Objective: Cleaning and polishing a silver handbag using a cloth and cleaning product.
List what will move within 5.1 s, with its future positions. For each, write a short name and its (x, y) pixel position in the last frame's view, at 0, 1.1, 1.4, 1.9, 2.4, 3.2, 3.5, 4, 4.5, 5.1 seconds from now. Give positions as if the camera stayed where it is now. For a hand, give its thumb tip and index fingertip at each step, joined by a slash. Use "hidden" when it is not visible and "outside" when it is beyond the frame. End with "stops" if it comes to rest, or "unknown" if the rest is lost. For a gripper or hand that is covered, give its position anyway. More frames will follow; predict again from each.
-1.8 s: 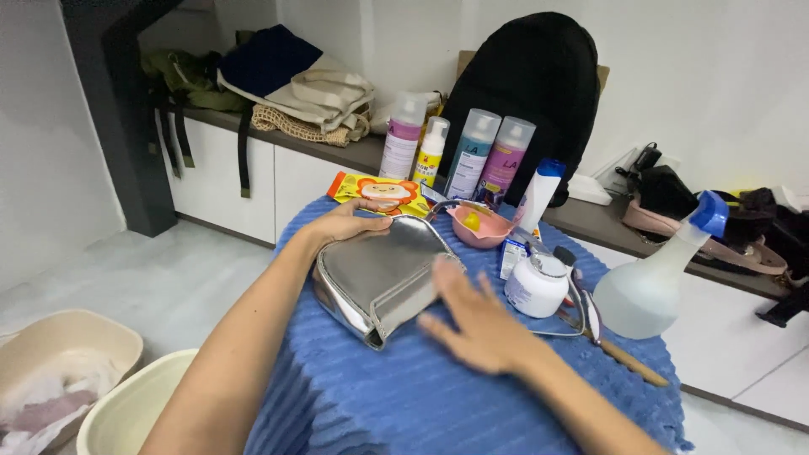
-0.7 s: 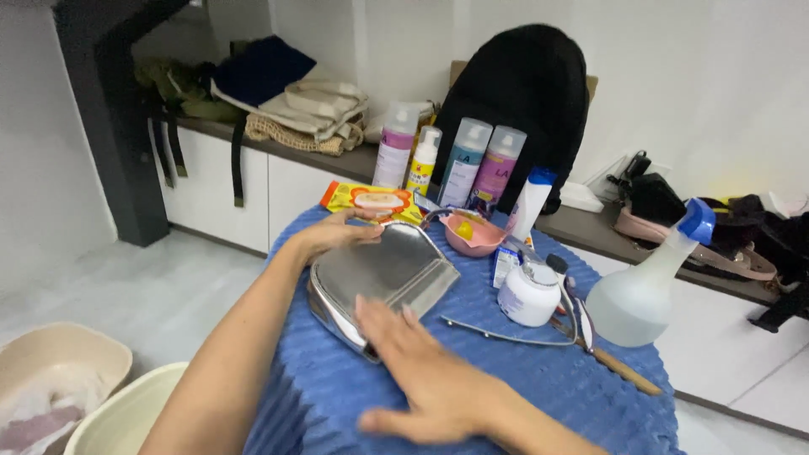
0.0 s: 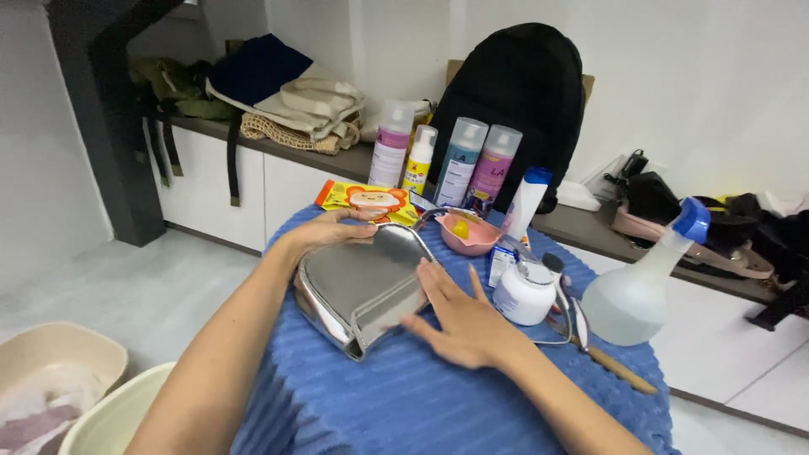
left hand: (378, 230)/(373, 217) (373, 230)/(377, 221) (374, 231)/(374, 220) (374, 230)/(374, 219) (378, 229)/(377, 220) (381, 233)/(379, 223) (381, 232)/(378, 224) (378, 227)/(374, 222) (423, 231)/(423, 202) (407, 338)/(436, 271)
right hand: (403, 320)/(418, 272) (344, 400)/(334, 302) (391, 322)/(425, 267) (409, 268)/(448, 245) (367, 294)/(417, 268) (354, 293)/(399, 269) (352, 277)/(400, 258) (407, 254)/(449, 254) (455, 254)/(457, 249) (446, 256)/(445, 250)

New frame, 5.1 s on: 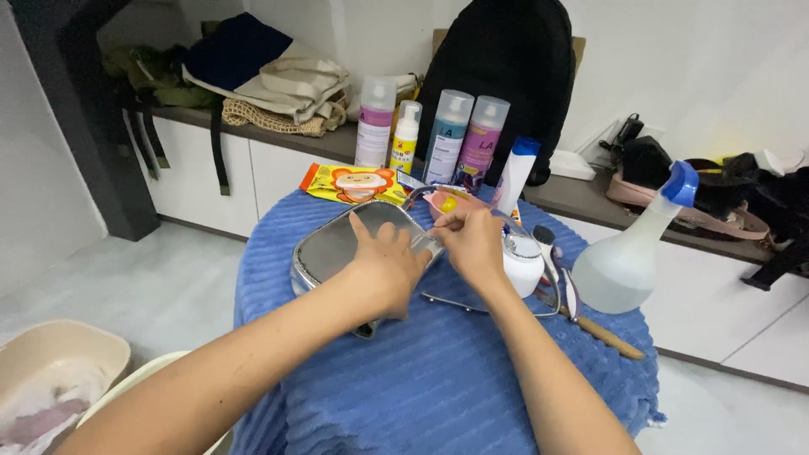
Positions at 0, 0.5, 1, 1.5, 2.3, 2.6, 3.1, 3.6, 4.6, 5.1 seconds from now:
silver handbag: (350, 253) (351, 257) (347, 243) (363, 208) (322, 202) (323, 202) (385, 244) (360, 251) stops
left hand: (398, 316)/(425, 249) (409, 289)/(412, 250) (384, 293)/(396, 232) (373, 228)/(357, 177) (296, 188)/(262, 126) (299, 207)/(262, 154) (365, 271)/(339, 218) (311, 293)/(313, 234) (319, 289)/(322, 237) (312, 292)/(314, 238)
right hand: (435, 233)/(434, 226) (429, 221)/(430, 204) (431, 212)/(436, 199) (467, 184)/(450, 194) (489, 252)/(520, 263) (493, 250)/(526, 261) (483, 224)/(481, 218) (468, 229)/(447, 237) (370, 299)/(391, 232) (335, 374)/(338, 275)

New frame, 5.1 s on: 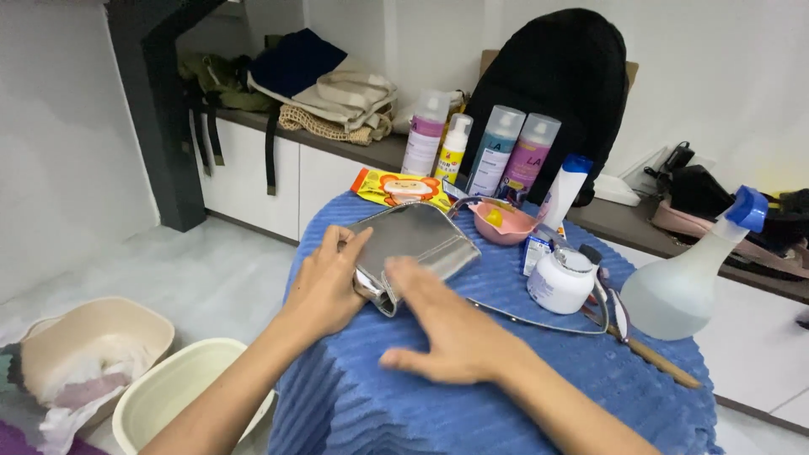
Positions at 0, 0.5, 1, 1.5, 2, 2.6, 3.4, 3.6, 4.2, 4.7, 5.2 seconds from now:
silver handbag: (411, 250) (414, 250) (414, 245) (412, 245) (418, 231) (434, 229) (427, 227) (430, 221) (427, 235) (433, 230) (421, 226)
left hand: (360, 286)/(366, 235) (358, 287)/(364, 235) (357, 285)/(369, 226) (360, 283)/(362, 227) (392, 255)/(376, 221) (396, 262)/(368, 249) (402, 255)/(368, 255) (393, 255)/(365, 249) (399, 256)/(372, 253) (379, 263)/(362, 231) (390, 246)/(369, 237)
right hand: (381, 365)/(387, 271) (374, 375)/(367, 284) (374, 357)/(347, 297) (370, 366)/(360, 271) (468, 241)/(475, 197) (351, 317)/(397, 208) (399, 268)/(444, 190) (345, 316)/(383, 204) (445, 222)/(489, 186) (330, 316)/(365, 214) (561, 260)/(570, 264)

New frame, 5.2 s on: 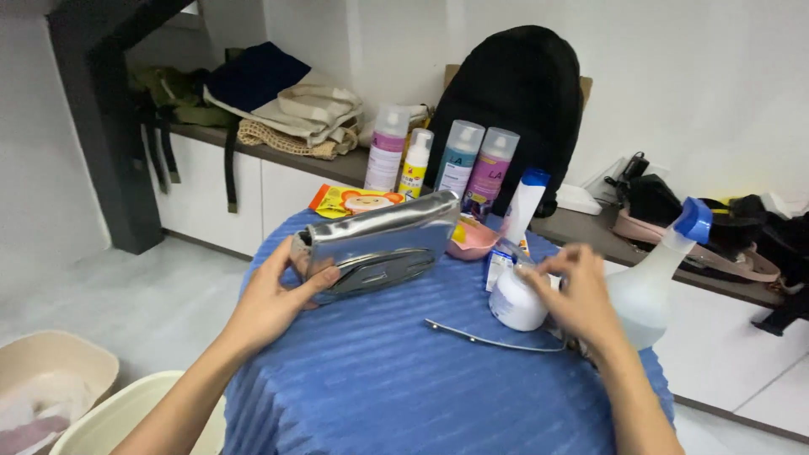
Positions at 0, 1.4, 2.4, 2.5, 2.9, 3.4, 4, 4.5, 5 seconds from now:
silver handbag: (377, 248) (400, 248) (388, 248) (388, 249) (390, 251) (385, 245) (376, 242) (392, 246) (389, 247)
left hand: (342, 270)/(322, 261) (367, 256)/(345, 232) (357, 262)/(336, 257) (358, 260)/(337, 256) (358, 264)/(337, 259) (355, 255)/(333, 244) (355, 259)/(334, 237) (356, 268)/(330, 244) (353, 271)/(334, 261)
right hand: (522, 277)/(532, 280) (531, 266)/(556, 265) (552, 252)/(535, 301) (549, 252)/(540, 300) (535, 260)/(557, 263) (448, 174)/(432, 180) (391, 240)/(423, 189) (392, 250)/(435, 197) (378, 257)/(413, 206)

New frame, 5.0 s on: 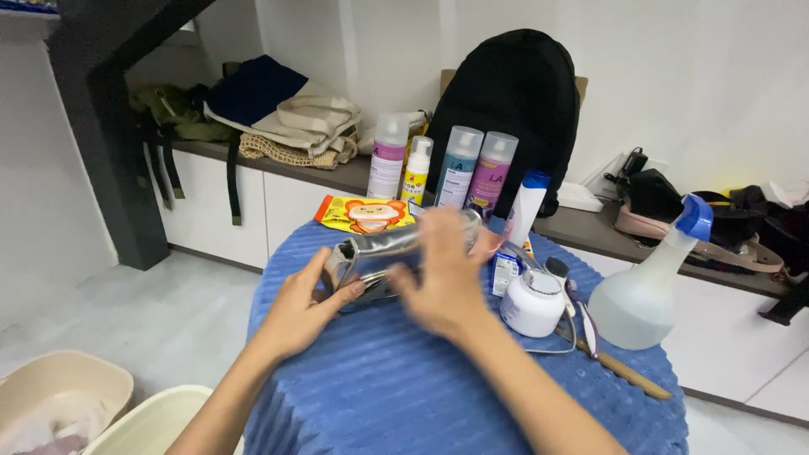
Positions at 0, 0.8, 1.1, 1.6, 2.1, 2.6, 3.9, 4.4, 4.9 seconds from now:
left hand: (360, 281)/(341, 271) (360, 272)/(346, 259) (367, 273)/(349, 266) (357, 276)/(343, 258) (353, 266)/(343, 240) (353, 270)/(341, 240) (352, 277)/(345, 251) (361, 272)/(348, 249) (361, 278)/(348, 262)
right hand: (384, 266)/(416, 214) (336, 300)/(359, 216) (393, 254)/(430, 205) (300, 319)/(336, 220) (396, 251)/(423, 196) (310, 336)/(337, 229) (297, 310)/(333, 218) (382, 250)/(424, 200) (398, 249)/(430, 201)

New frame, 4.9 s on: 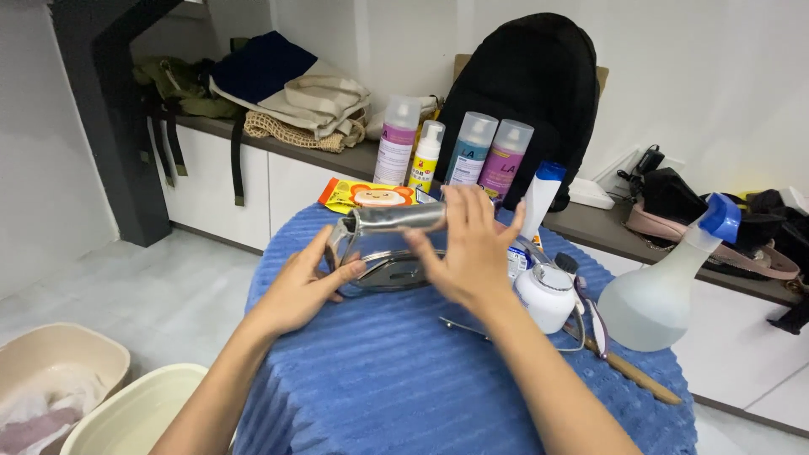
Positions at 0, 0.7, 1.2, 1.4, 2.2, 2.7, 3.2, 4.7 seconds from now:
left hand: (367, 264)/(354, 248) (367, 262)/(345, 236) (363, 257)/(348, 250) (362, 257)/(350, 243) (334, 235)/(337, 226) stops
right hand: (407, 236)/(442, 187) (396, 251)/(433, 190) (393, 254)/(413, 191) (443, 229)/(462, 184) (473, 209)/(464, 197) (479, 194)/(481, 185) (464, 231)/(467, 198) (459, 272)/(457, 210)

